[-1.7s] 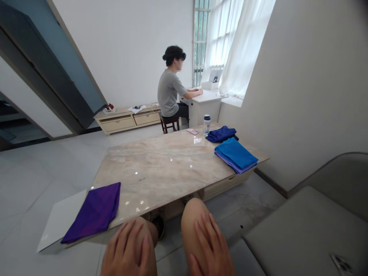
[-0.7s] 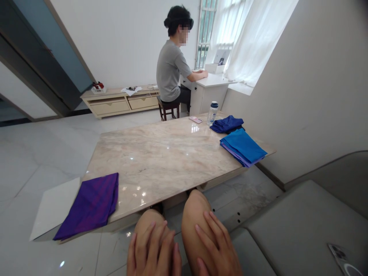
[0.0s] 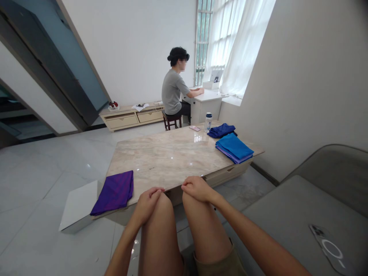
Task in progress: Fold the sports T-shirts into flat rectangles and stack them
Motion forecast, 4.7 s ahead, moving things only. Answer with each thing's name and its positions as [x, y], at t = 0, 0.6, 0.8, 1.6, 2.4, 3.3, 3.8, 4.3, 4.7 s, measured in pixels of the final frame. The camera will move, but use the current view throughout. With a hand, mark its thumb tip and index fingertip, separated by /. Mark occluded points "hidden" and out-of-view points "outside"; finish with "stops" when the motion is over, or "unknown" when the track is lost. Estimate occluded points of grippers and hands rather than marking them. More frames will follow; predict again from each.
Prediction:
bright blue sports T-shirt: [235, 146] [235, 146] [235, 146] [235, 146] [235, 146] [235, 146] [231, 144] [229, 141] [202, 151]
left hand: [161, 191]/[165, 191] [158, 191]/[162, 193] [155, 193]/[159, 193] [168, 225]/[160, 203] [170, 193]/[169, 197] [161, 196]/[161, 196] unknown
right hand: [183, 188]/[182, 189] [184, 184]/[181, 190] [188, 183]/[183, 189] [204, 218]/[205, 195] [194, 185]/[191, 189] [211, 167]/[210, 173] [234, 153]/[237, 151] [237, 127]/[238, 129] [209, 115]/[211, 119]

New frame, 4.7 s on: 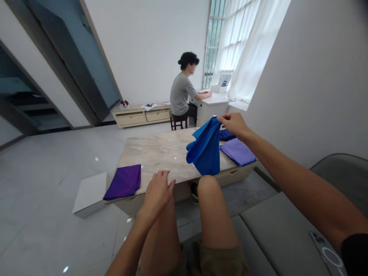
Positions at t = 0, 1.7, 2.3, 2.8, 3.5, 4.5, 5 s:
bright blue sports T-shirt: [206, 149] [187, 167] [177, 170] [163, 166] [167, 167] [181, 164] [180, 162]
left hand: [172, 178]/[170, 173] [164, 161]/[162, 165] [167, 127]/[166, 130] [147, 119]/[146, 125] [148, 134]/[150, 139] [148, 157]/[139, 161] [133, 139]/[131, 143]
right hand: [214, 116]/[216, 120] [197, 120]/[198, 125] [196, 155]/[192, 147] [175, 163]/[178, 161] [177, 166]/[176, 160] [211, 125]/[209, 125] [214, 125]/[221, 130]

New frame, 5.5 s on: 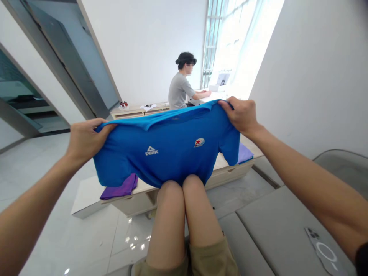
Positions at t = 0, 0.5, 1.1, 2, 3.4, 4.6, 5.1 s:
bright blue sports T-shirt: [173, 149] [173, 161] [176, 157] [178, 163] [179, 166] [180, 169] [181, 170]
left hand: [113, 122]/[109, 128] [123, 145]/[124, 154] [150, 132]/[148, 129] [164, 174]/[160, 168] [164, 167]/[163, 162] [145, 161]/[144, 162] [146, 160]/[145, 162]
right hand: [220, 100]/[225, 104] [213, 130]/[217, 132] [185, 122]/[186, 121] [192, 165]/[192, 159] [205, 147]/[210, 148] [207, 154]/[206, 152] [209, 155]/[209, 156]

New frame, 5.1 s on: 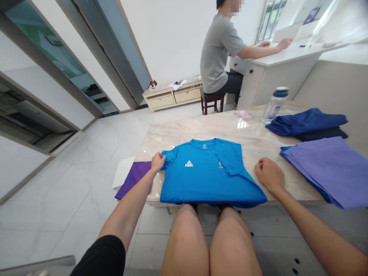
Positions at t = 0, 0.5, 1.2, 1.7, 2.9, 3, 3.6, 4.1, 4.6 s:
bright blue sports T-shirt: [208, 174] [209, 174] [208, 175] [207, 174] [203, 166] [203, 166] [201, 165] stops
left hand: [164, 156]/[163, 157] [188, 152]/[185, 156] [183, 144]/[181, 145] [184, 150]/[182, 148] [178, 168]/[178, 159] [180, 168]/[179, 160] [175, 179]/[174, 181] [181, 179]/[183, 176] [187, 183]/[190, 178]
right hand: [259, 163]/[258, 163] [259, 163]/[258, 164] [242, 146]/[246, 146] [235, 148]/[237, 144] [233, 168]/[234, 160] [226, 168]/[226, 159] [240, 177]/[236, 177] [225, 178]/[220, 173] [228, 180]/[225, 177]

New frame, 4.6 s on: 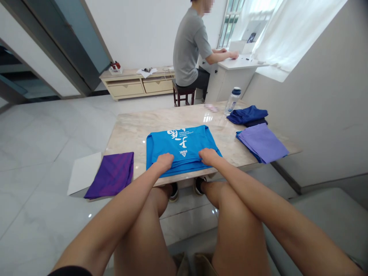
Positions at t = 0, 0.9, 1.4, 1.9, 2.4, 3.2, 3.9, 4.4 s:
left hand: [169, 168]/[171, 164] [170, 168]/[171, 165] [170, 167]/[170, 166] [170, 166]/[169, 166] [167, 175]/[168, 174] [210, 163]/[205, 160] [217, 159]/[212, 157] [220, 162]/[219, 158]
right hand: [203, 160]/[201, 158] [199, 162]/[196, 161] [199, 161]/[195, 160] [200, 159]/[196, 159] [200, 169]/[196, 166] [213, 153]/[216, 152] [226, 155]/[224, 157] [231, 155]/[229, 158]

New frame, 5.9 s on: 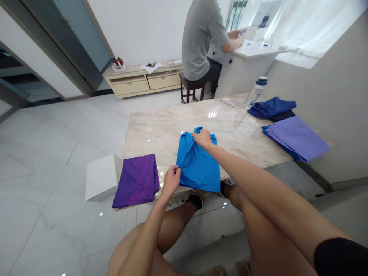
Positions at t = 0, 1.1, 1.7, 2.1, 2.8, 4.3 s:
left hand: [179, 168]/[182, 170] [173, 173]/[171, 174] [173, 174]/[171, 179] [171, 172]/[170, 175] [181, 157]/[178, 151] [176, 166]/[173, 169]
right hand: [192, 134]/[195, 137] [204, 141]/[203, 140] [187, 134]/[189, 136] [191, 132]/[190, 131] [210, 155]/[217, 156] [188, 142]/[187, 140]

